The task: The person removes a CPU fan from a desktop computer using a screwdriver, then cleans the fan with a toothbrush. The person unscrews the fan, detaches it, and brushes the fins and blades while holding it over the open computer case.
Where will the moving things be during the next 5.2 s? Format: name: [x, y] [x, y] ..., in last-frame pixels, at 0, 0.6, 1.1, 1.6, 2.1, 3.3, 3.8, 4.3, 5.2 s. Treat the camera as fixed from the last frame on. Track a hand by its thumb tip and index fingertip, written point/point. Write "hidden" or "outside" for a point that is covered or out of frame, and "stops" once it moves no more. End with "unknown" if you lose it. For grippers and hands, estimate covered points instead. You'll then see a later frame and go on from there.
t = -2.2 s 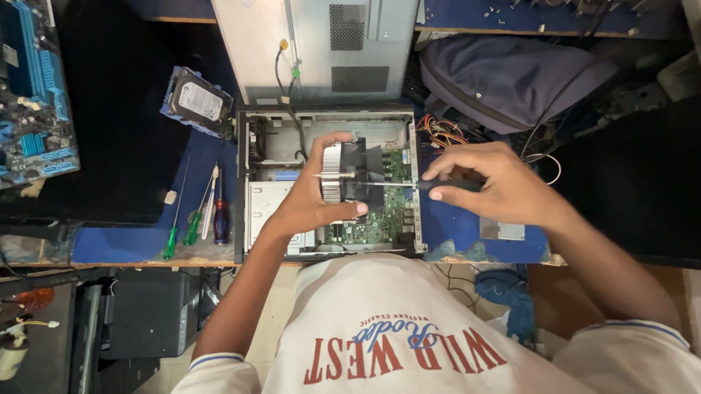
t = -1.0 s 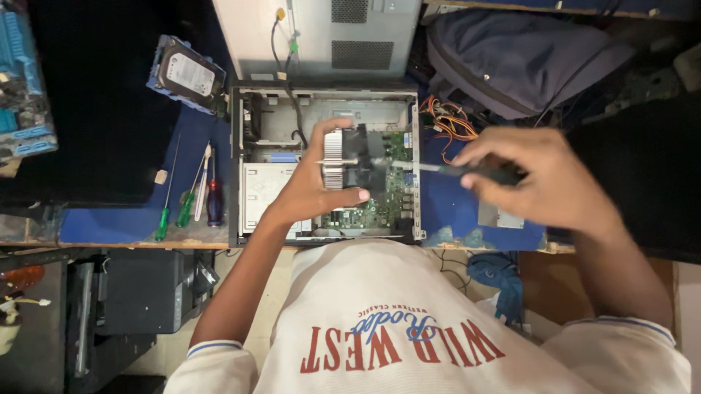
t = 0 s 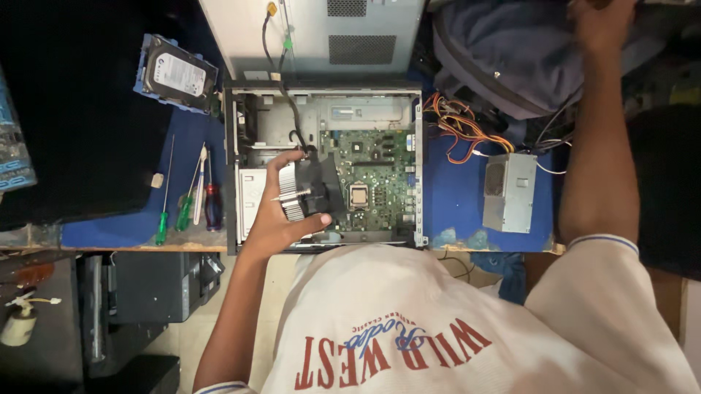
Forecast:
black-handled screwdriver: hidden hidden hidden hidden [568, 51] hidden hidden hidden [291, 206]
black CPU fan: [320, 187] [325, 183] [324, 183] [324, 185] [332, 184] [328, 182] [326, 181] [329, 180] [377, 274]
round finned aluminium heatsink: [289, 193] [295, 188] [293, 188] [294, 189] [300, 188] [297, 186] [296, 186] [296, 185] [336, 259]
left hand: [327, 219]/[301, 155] [333, 216]/[307, 150] [331, 217]/[305, 152] [332, 218]/[305, 152] [337, 219]/[313, 151] [335, 216]/[311, 149] [334, 215]/[308, 148] [335, 214]/[310, 149] [351, 303]/[373, 222]

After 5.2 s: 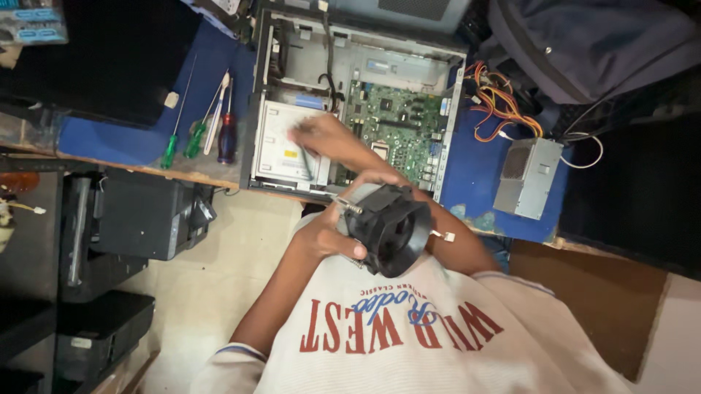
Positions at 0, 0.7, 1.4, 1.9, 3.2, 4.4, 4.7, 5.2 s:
black-handled screwdriver: [305, 156] [282, 181] [258, 206] stops
black CPU fan: [392, 230] [390, 176] [440, 158] [483, 176] [474, 167] stops
round finned aluminium heatsink: [350, 210] [350, 178] [348, 179] [344, 183] [378, 194] [467, 216] [465, 199] [471, 194]
left hand: [360, 255]/[393, 180] [372, 197]/[366, 140] [355, 194]/[357, 135] [316, 195]/[360, 132] [362, 201]/[405, 150] [329, 149]/[341, 130] [319, 150]/[327, 130] [261, 202]/[260, 181]
right hand: [293, 137]/[293, 131] [389, 196]/[405, 132] [439, 175]/[477, 120] [466, 178]/[507, 164] [365, 226]/[370, 163] [451, 236]/[471, 194] [449, 216]/[473, 177] [451, 207]/[488, 168]

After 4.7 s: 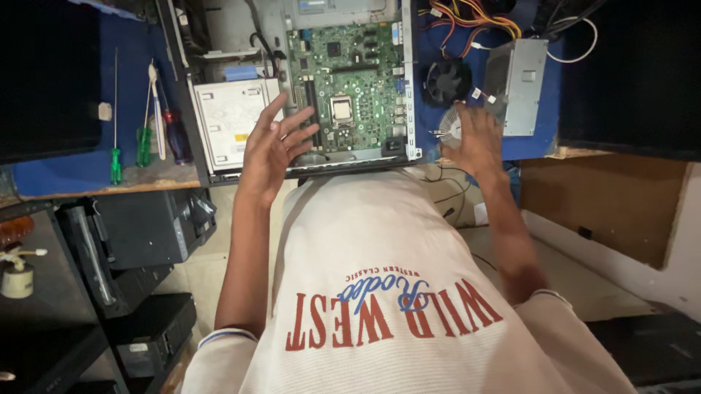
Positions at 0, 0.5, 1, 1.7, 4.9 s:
black-handled screwdriver: [253, 188] [253, 188] [253, 188] [264, 175] hidden
left hand: [278, 122]/[284, 96] [239, 191]/[235, 168] [318, 294]/[310, 291] [378, 258]/[376, 253] [260, 181]/[253, 170]
right hand: [443, 150]/[460, 101] [444, 140]/[474, 87] [373, 204]/[368, 198] [271, 174]/[255, 173] unknown

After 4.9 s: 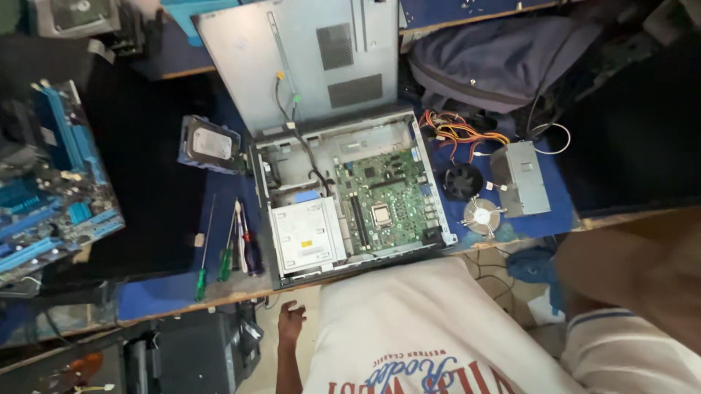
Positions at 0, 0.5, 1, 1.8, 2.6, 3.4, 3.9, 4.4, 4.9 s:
round finned aluminium heatsink: [482, 216] [482, 216] [482, 216] hidden [482, 219] [460, 228] [484, 212] [461, 205] [467, 200]
left hand: [307, 296]/[300, 287] [315, 291]/[308, 281] [322, 298]/[313, 290] [313, 307]/[305, 301] [322, 314]/[324, 303] [431, 228]/[459, 234] [483, 232]/[473, 203] [467, 228]/[458, 185] [331, 228]/[310, 209]

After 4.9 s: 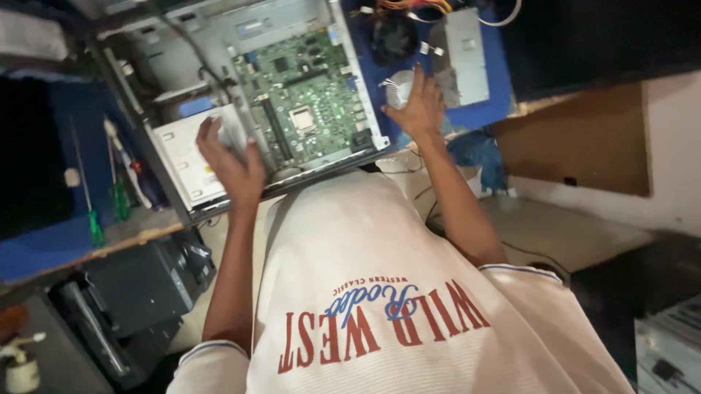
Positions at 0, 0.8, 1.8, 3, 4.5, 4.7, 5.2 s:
round finned aluminium heatsink: [405, 90] [425, 88] [439, 87] [414, 106] [431, 94] [433, 99] [427, 95]
left hand: [252, 139]/[219, 118] [229, 163]/[190, 151] [229, 166]/[190, 155] [222, 164]/[193, 156] [168, 183]/[154, 179] [147, 186]/[141, 181] [146, 179]/[142, 179]
right hand: [386, 106]/[425, 61] [401, 102]/[447, 56] [430, 84]/[458, 58] [434, 74]/[444, 83] [411, 109]/[459, 62] [412, 115]/[458, 67] [402, 124]/[452, 59]

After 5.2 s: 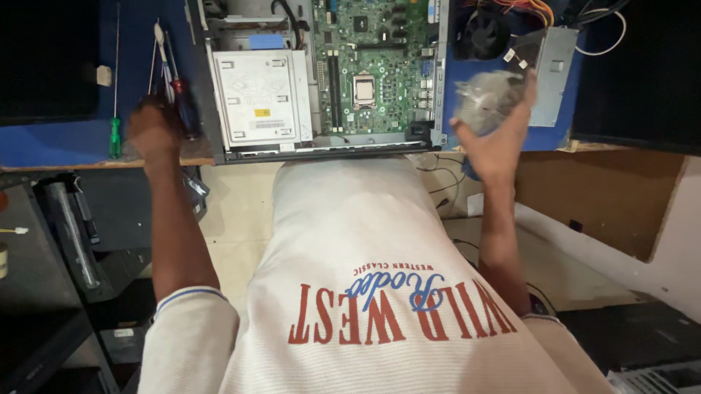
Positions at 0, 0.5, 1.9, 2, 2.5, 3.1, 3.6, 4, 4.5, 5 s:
round finned aluminium heatsink: [486, 102] [268, 97] [268, 91] [271, 91] [301, 41] outside outside outside outside outside
white and blue toothbrush: [165, 66] [175, 68] [279, 72] [281, 70] [355, 15] [390, 29] [394, 7] [377, 10] [368, 27] [342, 53]
left hand: [167, 99]/[163, 97] [185, 104]/[170, 104] [254, 96]/[240, 88] [250, 92]/[245, 86] [254, 34]/[303, 10] outside outside outside outside outside
right hand: [451, 124]/[526, 74] [281, 134]/[251, 57] [288, 75]/[287, 70] [287, 67]/[285, 63] [339, 19]/outside [382, 54]/[365, 48] [389, 42]/[376, 41] [377, 40]/[367, 41] [361, 48]/[351, 46] [354, 57]/[344, 61]

